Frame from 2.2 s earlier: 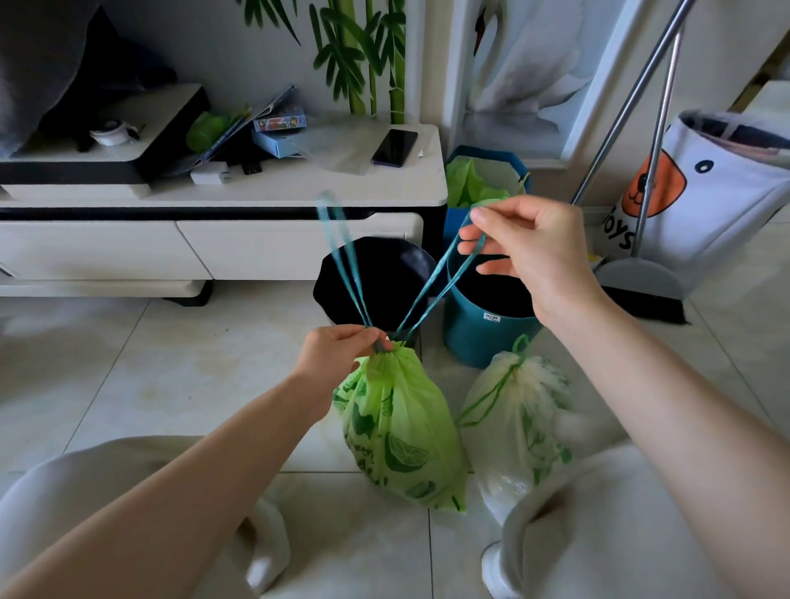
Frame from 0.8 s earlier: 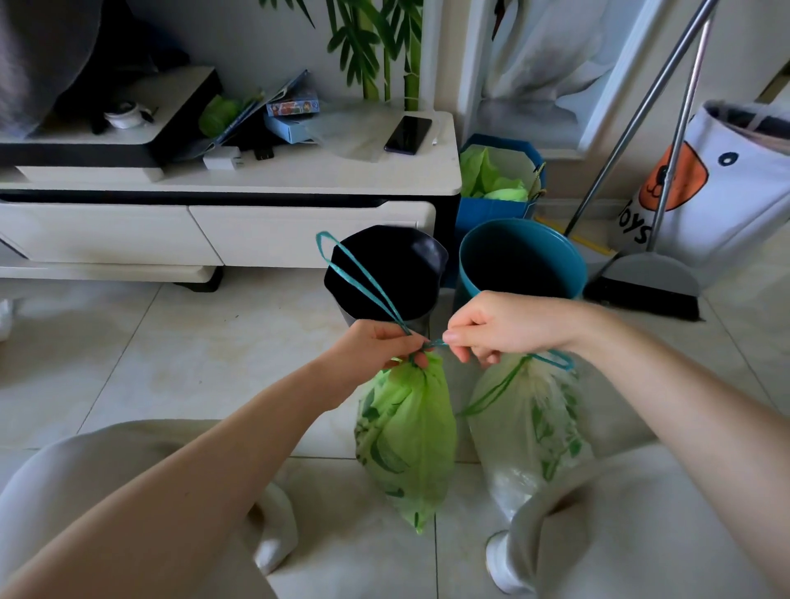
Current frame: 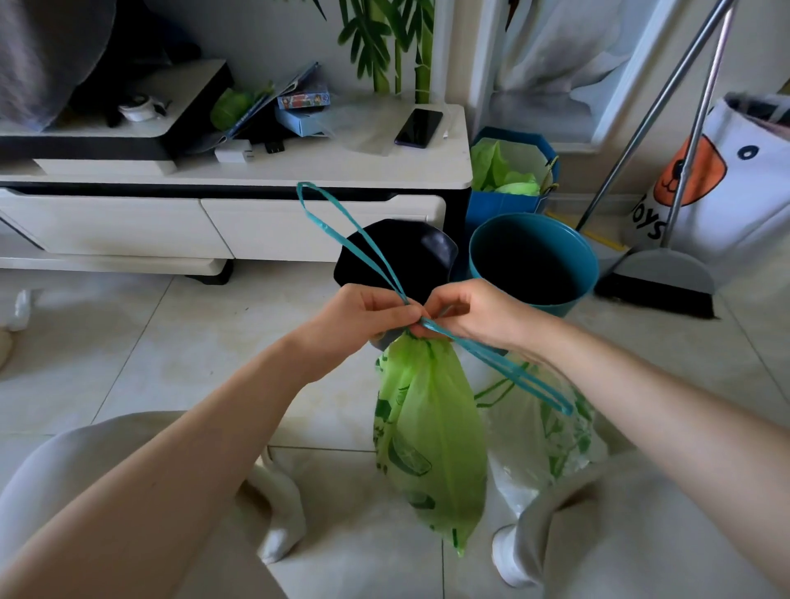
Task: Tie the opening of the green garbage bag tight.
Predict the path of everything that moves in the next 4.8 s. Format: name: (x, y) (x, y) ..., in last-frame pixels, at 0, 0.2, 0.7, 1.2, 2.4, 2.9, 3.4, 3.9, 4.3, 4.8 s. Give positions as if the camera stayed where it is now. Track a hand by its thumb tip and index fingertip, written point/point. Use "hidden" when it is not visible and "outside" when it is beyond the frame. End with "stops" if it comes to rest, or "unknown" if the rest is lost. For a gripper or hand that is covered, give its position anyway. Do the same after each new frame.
green garbage bag: (430, 438) (425, 416) (416, 432) (405, 423) (396, 423) stops
left hand: (416, 314)/(426, 323) (416, 333)/(424, 329) (400, 321)/(404, 317) (414, 315)/(410, 324) (402, 336)/(393, 340) (362, 338)/(362, 338) (309, 275)/(297, 284) (432, 272)/(448, 300) (412, 259)/(422, 260) (429, 278)/(439, 288)
right hand: (412, 331)/(417, 326) (420, 337)/(417, 331) (415, 335)/(417, 333) (428, 323)/(413, 321) (483, 296)/(496, 310) (500, 315)/(514, 323) (523, 285)/(519, 289) (444, 285)/(442, 295) (436, 321)/(433, 333) (537, 353)/(526, 342)

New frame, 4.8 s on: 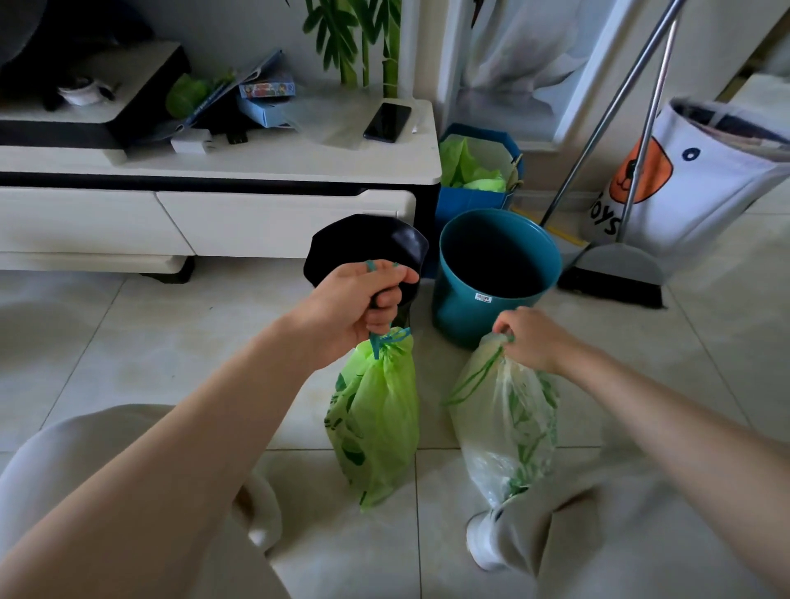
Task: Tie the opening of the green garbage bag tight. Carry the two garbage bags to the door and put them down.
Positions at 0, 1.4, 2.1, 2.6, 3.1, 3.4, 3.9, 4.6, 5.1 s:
green garbage bag: (374, 415) (378, 418) (373, 420) (404, 440) (561, 394) (642, 351) outside hidden hidden
white garbage bag with green print: (505, 416) (508, 425) (508, 431) (546, 442) (641, 390) (721, 393) outside hidden hidden
left hand: (402, 273)/(413, 282) (403, 279)/(413, 290) (400, 291)/(407, 302) (464, 295)/(448, 314) (669, 227)/(651, 244) (755, 217)/(755, 233) outside unknown
right hand: (507, 344)/(496, 334) (485, 346)/(485, 343) (479, 371)/(493, 378) (577, 311)/(581, 315) (735, 252)/(757, 263) outside outside unknown

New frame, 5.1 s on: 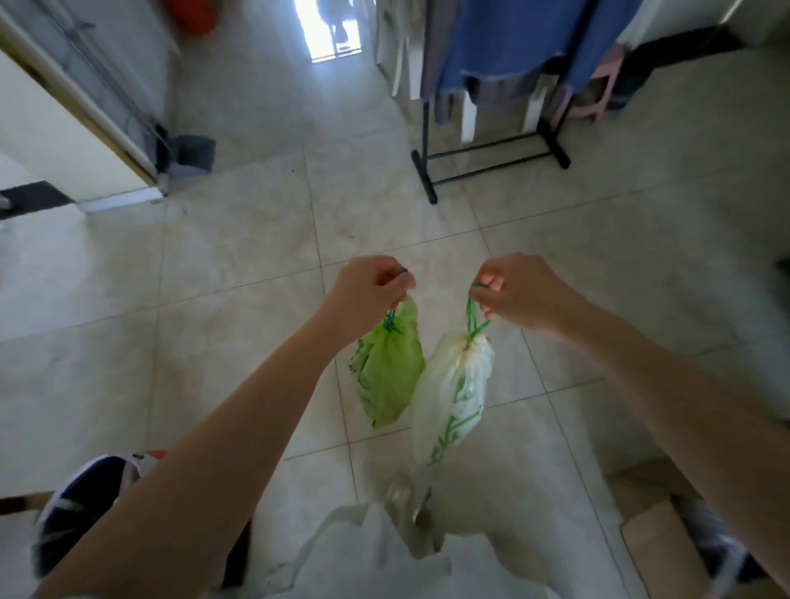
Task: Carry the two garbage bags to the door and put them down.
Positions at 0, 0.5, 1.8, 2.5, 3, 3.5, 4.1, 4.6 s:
green garbage bag: (388, 364) (565, 209) outside outside outside outside outside outside
white garbage bag with green print: (451, 393) (632, 232) outside outside outside outside outside outside
left hand: (408, 278)/(408, 291) (585, 131)/(571, 146) outside outside outside outside outside outside
right hand: (473, 288)/(474, 294) (676, 148)/(673, 158) outside outside outside outside outside outside

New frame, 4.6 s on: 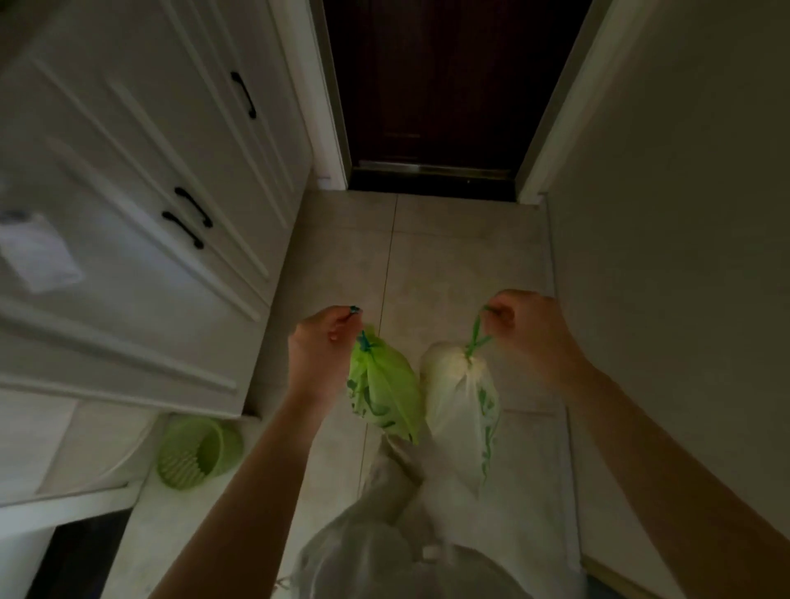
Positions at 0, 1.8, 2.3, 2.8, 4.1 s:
green garbage bag: (385, 388) (361, 63) (357, 101) (354, 130) (326, 119)
white garbage bag with green print: (460, 405) (401, 39) (389, 82) (388, 114) (348, 104)
left hand: (356, 315)/(362, 315) (342, 53)/(343, 56) unknown
right hand: (487, 313)/(485, 318) (415, 17)/(413, 12) (405, 59)/(403, 56) (388, 97)/(385, 95) (336, 75)/(336, 67)

